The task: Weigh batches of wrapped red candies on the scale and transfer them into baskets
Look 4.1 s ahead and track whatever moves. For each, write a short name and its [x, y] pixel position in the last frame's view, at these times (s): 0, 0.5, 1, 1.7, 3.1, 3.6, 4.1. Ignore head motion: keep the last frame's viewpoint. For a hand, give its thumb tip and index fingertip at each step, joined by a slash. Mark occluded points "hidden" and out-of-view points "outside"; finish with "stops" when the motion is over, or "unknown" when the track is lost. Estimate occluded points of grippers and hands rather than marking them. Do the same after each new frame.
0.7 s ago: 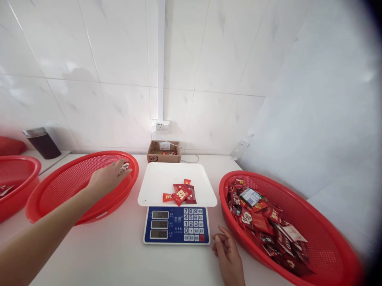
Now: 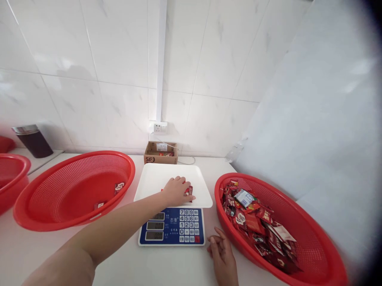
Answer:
handful of red wrapped candies: [187, 191] [162, 167] [147, 174] [111, 191] stops
bunch of red candy packets with white label: hidden hidden hidden hidden [246, 214] [256, 214] [257, 197]
left hand: [196, 198]/[191, 187] [167, 168]/[165, 164] [142, 180]/[144, 178] [177, 191]/[182, 186] unknown
right hand: [213, 238]/[214, 229] [213, 238]/[214, 229] [212, 237]/[214, 229] [212, 238]/[213, 229] [251, 246]/[239, 219] [264, 219]/[258, 210] [255, 193]/[252, 186]

